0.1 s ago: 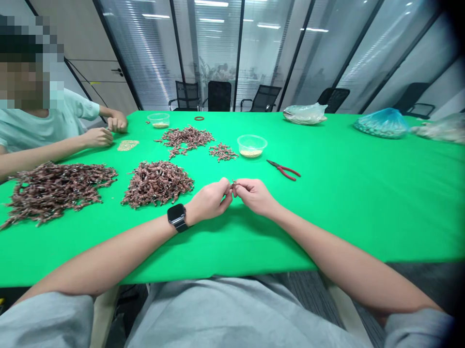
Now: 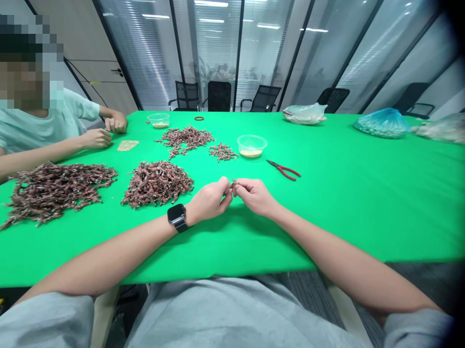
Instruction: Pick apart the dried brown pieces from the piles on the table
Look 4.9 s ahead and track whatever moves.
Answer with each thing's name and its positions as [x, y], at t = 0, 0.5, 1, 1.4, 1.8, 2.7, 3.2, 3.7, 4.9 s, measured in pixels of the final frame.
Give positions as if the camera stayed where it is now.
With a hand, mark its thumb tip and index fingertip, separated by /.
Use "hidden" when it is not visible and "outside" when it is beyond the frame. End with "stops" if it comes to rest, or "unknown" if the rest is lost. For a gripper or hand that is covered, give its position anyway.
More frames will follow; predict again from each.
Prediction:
dried brown piece: [233, 185] [234, 185] [234, 184] [234, 184] [233, 183] [229, 182] [230, 182] [230, 183] [151, 148]
left hand: [232, 193]/[227, 197] [232, 195]/[229, 199] [230, 194]/[230, 200] [228, 194]/[229, 200] [229, 192]/[227, 197] [229, 190]/[226, 194] [230, 192]/[230, 190] [232, 190]/[231, 186] [142, 146]/[149, 146]
right hand: [235, 188]/[238, 198] [236, 189]/[239, 199] [234, 188]/[238, 196] [233, 186]/[239, 193] [233, 185]/[236, 193] [230, 184]/[233, 186] stops

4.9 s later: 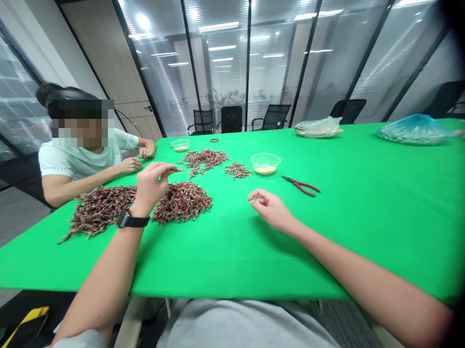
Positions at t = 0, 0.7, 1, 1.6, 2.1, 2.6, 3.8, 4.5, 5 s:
dried brown piece: [179, 171] [182, 180] [181, 181] [180, 182] hidden hidden hidden hidden hidden
left hand: [172, 170]/[176, 170] [174, 176]/[180, 178] [177, 178]/[180, 178] [176, 180]/[180, 180] [178, 180]/[179, 180] [180, 179]/[178, 181] [171, 172]/[171, 178] [233, 221]/[223, 228] [233, 219]/[223, 223]
right hand: [251, 203]/[250, 202] [250, 204]/[249, 204] [250, 204]/[249, 205] [249, 205]/[249, 205] [249, 205]/[248, 206] [249, 205]/[248, 207] [260, 193]/[256, 186] [287, 183]/[282, 182] [275, 185]/[269, 185]

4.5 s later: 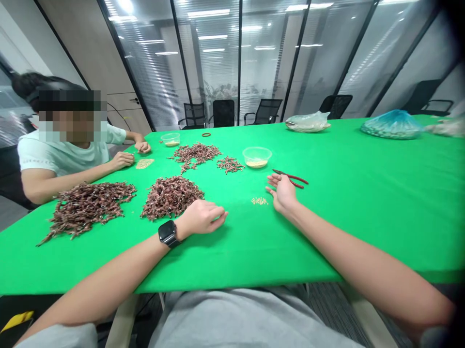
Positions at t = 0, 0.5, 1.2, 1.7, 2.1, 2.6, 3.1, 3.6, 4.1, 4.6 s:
right hand: [278, 176]/[272, 175] [266, 178]/[260, 178] [253, 179]/[246, 188] [250, 182]/[247, 197] [250, 183]/[250, 198] [249, 186]/[250, 201] [252, 183]/[260, 194] [264, 176]/[270, 186] [254, 185]/[254, 198] [253, 186]/[254, 201]

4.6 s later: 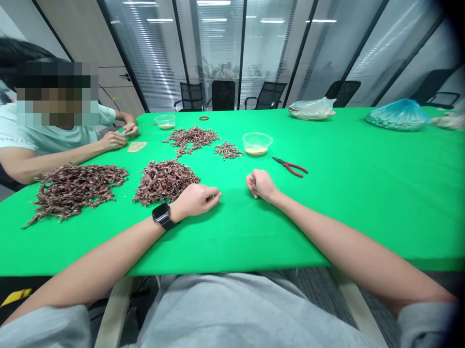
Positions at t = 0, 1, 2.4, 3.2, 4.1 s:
left hand: [220, 196]/[211, 202] [229, 155]/[231, 157] [242, 189]/[240, 189] stops
right hand: [251, 173]/[251, 189] [249, 172]/[248, 187] [255, 196]/[254, 192] [260, 190]/[253, 190] [255, 188]/[253, 184]

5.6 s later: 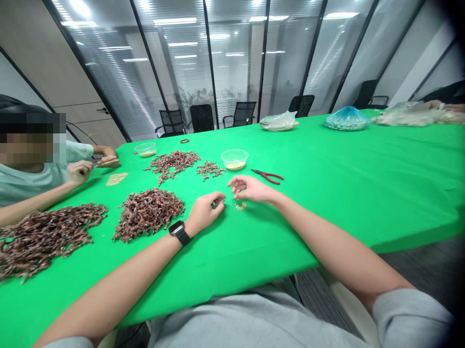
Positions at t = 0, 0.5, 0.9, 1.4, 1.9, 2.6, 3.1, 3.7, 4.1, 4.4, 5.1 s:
left hand: [222, 203]/[225, 202] [226, 203]/[227, 197] [227, 205]/[229, 199] [225, 205]/[229, 202] [225, 201]/[227, 199] [225, 202]/[226, 201] [224, 201]/[225, 200] [221, 195]/[219, 193] [226, 194]/[223, 197] [226, 195]/[224, 198] [228, 206]/[227, 203]
right hand: [237, 199]/[230, 188] [230, 200]/[227, 189] [228, 202]/[226, 191] [228, 202]/[227, 192] [223, 198]/[225, 200] [224, 199]/[228, 201] [224, 197]/[227, 200] [226, 192]/[228, 194] [226, 192]/[226, 193] [222, 196]/[223, 198] [223, 201]/[224, 203]

